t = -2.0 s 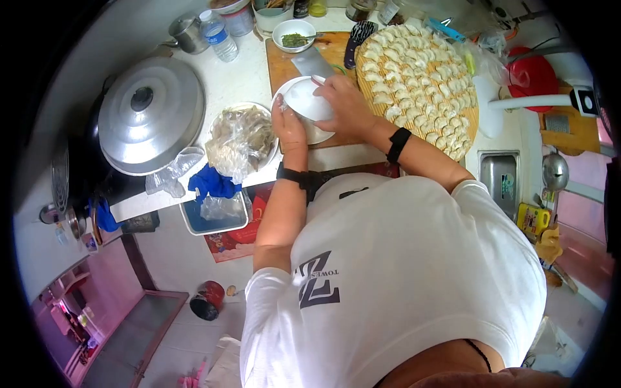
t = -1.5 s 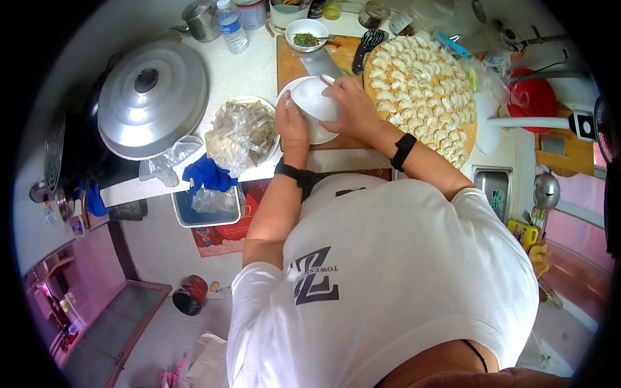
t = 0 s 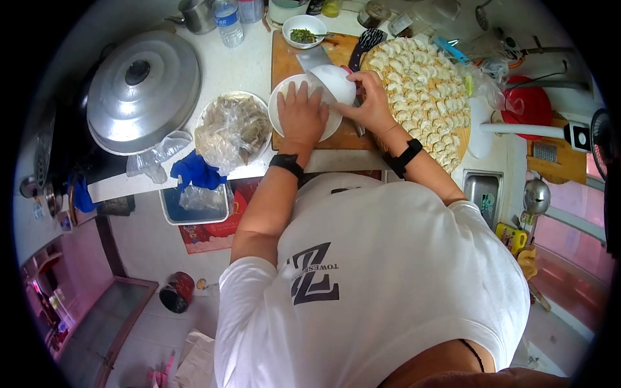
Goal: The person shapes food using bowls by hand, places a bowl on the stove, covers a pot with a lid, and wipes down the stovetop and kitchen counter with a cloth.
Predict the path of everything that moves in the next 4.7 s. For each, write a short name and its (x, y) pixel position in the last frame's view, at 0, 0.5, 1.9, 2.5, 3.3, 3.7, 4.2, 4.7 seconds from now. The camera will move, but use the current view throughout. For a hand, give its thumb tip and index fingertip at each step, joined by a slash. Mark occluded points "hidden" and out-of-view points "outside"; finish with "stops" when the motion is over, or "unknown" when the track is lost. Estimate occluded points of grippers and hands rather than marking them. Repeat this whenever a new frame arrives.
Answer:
small white bowl: (332, 84) (343, 78) (334, 80) (330, 84) (323, 83) (322, 82) (331, 89) (326, 81)
left hand: (324, 107)/(319, 89) (322, 104)/(317, 86) (347, 93)/(342, 84) (343, 82)/(339, 70) (342, 94)/(339, 85) (338, 102)/(334, 99) (339, 89)/(334, 81) (341, 100)/(335, 99)
right hand: (337, 104)/(349, 79) (348, 92)/(363, 69) (352, 84)/(355, 69) (352, 80)/(350, 72) (341, 87)/(340, 71) (337, 84)/(338, 64) (344, 88)/(344, 72) (343, 84)/(344, 64)

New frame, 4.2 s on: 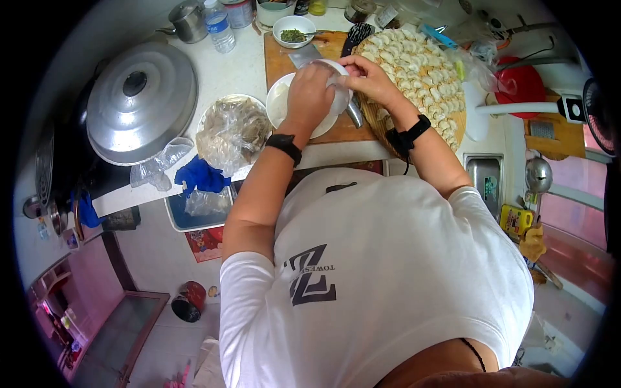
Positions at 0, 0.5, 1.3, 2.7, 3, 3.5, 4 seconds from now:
small white bowl: (325, 82) (320, 76) (351, 72) (234, 69) stops
left hand: (332, 83)/(327, 75) (335, 93)/(330, 93) (313, 108)/(312, 101) (327, 114)/(323, 108) (309, 96)/(309, 91) (283, 91)/(308, 83) (290, 92)/(316, 93)
right hand: (338, 81)/(336, 66) (336, 77)/(336, 58) (377, 66)/(371, 61) (247, 60)/(251, 65) (302, 58)/(297, 58) (295, 148)/(288, 107) (308, 100)/(299, 84)

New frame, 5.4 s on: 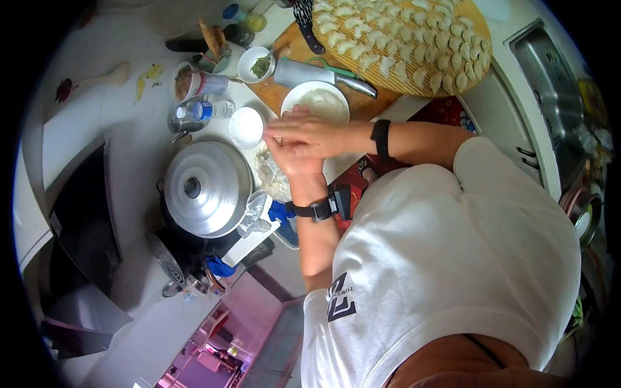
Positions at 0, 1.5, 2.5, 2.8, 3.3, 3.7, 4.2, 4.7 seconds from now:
large white bowl of rice: (315, 111) (315, 111) (315, 111) (315, 111) (315, 111) (315, 111) (310, 118) (293, 130)
left hand: (262, 133)/(285, 106) (288, 137)/(287, 132) (325, 122)/(311, 108) (318, 110)/(294, 96) (272, 118)/(277, 102) (264, 133)/(285, 116) (281, 155)/(291, 154) (269, 201)/(281, 217)
right hand: (290, 155)/(270, 132) (303, 135)/(289, 115) (306, 64)/(283, 83) (297, 79)/(285, 94) (296, 142)/(273, 128) (317, 84)/(320, 79) (336, 102)/(328, 100) (327, 102)/(319, 102)

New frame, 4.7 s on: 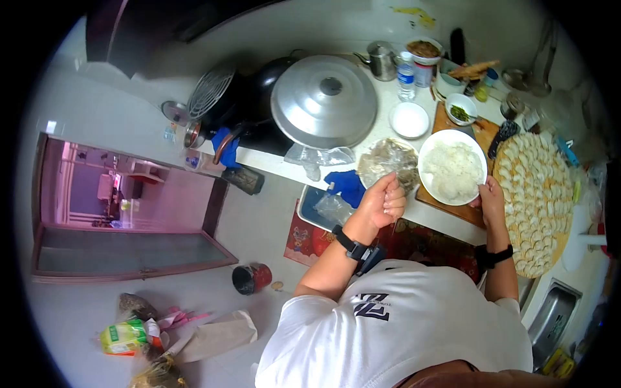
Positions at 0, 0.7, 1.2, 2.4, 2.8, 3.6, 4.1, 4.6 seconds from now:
large white bowl of rice: (452, 167) (239, 120) (209, 92) (206, 85) (204, 85) (204, 85) (204, 85) hidden
large domed aluminum lid with black knob: (324, 102) (324, 102) (324, 102) (324, 102) (324, 102) (324, 102) (231, 77) (201, 88)
left hand: (392, 172)/(385, 190) (202, 219)/(201, 230) (186, 180)/(183, 186) (183, 140)/(182, 142) (185, 136)/(184, 138) (192, 136)/(191, 140) (185, 140)/(184, 144) (176, 147)/(174, 151)
right hand: (479, 183)/(474, 177) (268, 128)/(268, 127) (227, 90)/(228, 91) (216, 86)/(221, 85) (216, 77)/(220, 79) (346, 79)/(364, 85) (233, 48)/(246, 42) (193, 69)/(200, 61)

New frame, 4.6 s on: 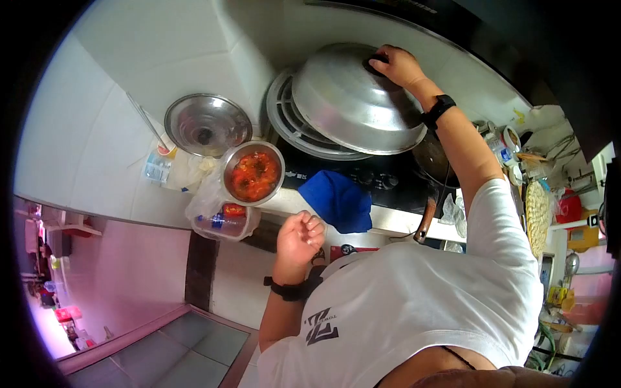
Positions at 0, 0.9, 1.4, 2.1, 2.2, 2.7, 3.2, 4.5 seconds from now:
large domed aluminum lid with black knob: (357, 99) (333, 105) (333, 109) (339, 100) stops
left hand: (301, 213)/(303, 223) (283, 209)/(284, 219) (289, 210)/(289, 220) (417, 235)/(418, 243) (446, 241)/(449, 246) (503, 263)/(508, 264) (501, 251)/(506, 258) (455, 245)/(465, 248)
right hand: (371, 62)/(377, 54) (334, 72)/(343, 62) (335, 73)/(353, 61) (461, 222)/(459, 218) (479, 240)/(477, 237) (512, 288)/(511, 283) (514, 273)/(518, 269) (476, 260)/(471, 253)

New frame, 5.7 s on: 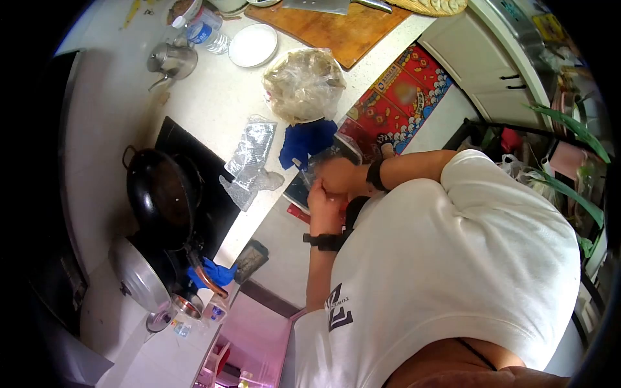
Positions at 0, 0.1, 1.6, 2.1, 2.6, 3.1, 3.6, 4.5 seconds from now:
dark blue cloth: (307, 142) (307, 142) (307, 142) (307, 142) (306, 151) (308, 167) (300, 173) (288, 180)
plate of food covered in plastic wrap: (304, 85) (304, 85) (304, 85) (304, 85) (304, 85) (304, 85) (304, 90) (213, 105)
left hand: (313, 172)/(326, 166) (310, 169)/(323, 164) (291, 183)/(309, 162) (288, 190)/(312, 170) (288, 169)/(310, 161) (300, 164)/(307, 164) (288, 178)/(296, 173) (276, 169)/(285, 161)
right hand: (321, 182)/(322, 177) (320, 184)/(318, 178) (327, 222)/(304, 213) (327, 166)/(318, 155) (317, 182)/(317, 174) (329, 116)/(330, 116) (333, 99)/(333, 98) (281, 182)/(266, 155)

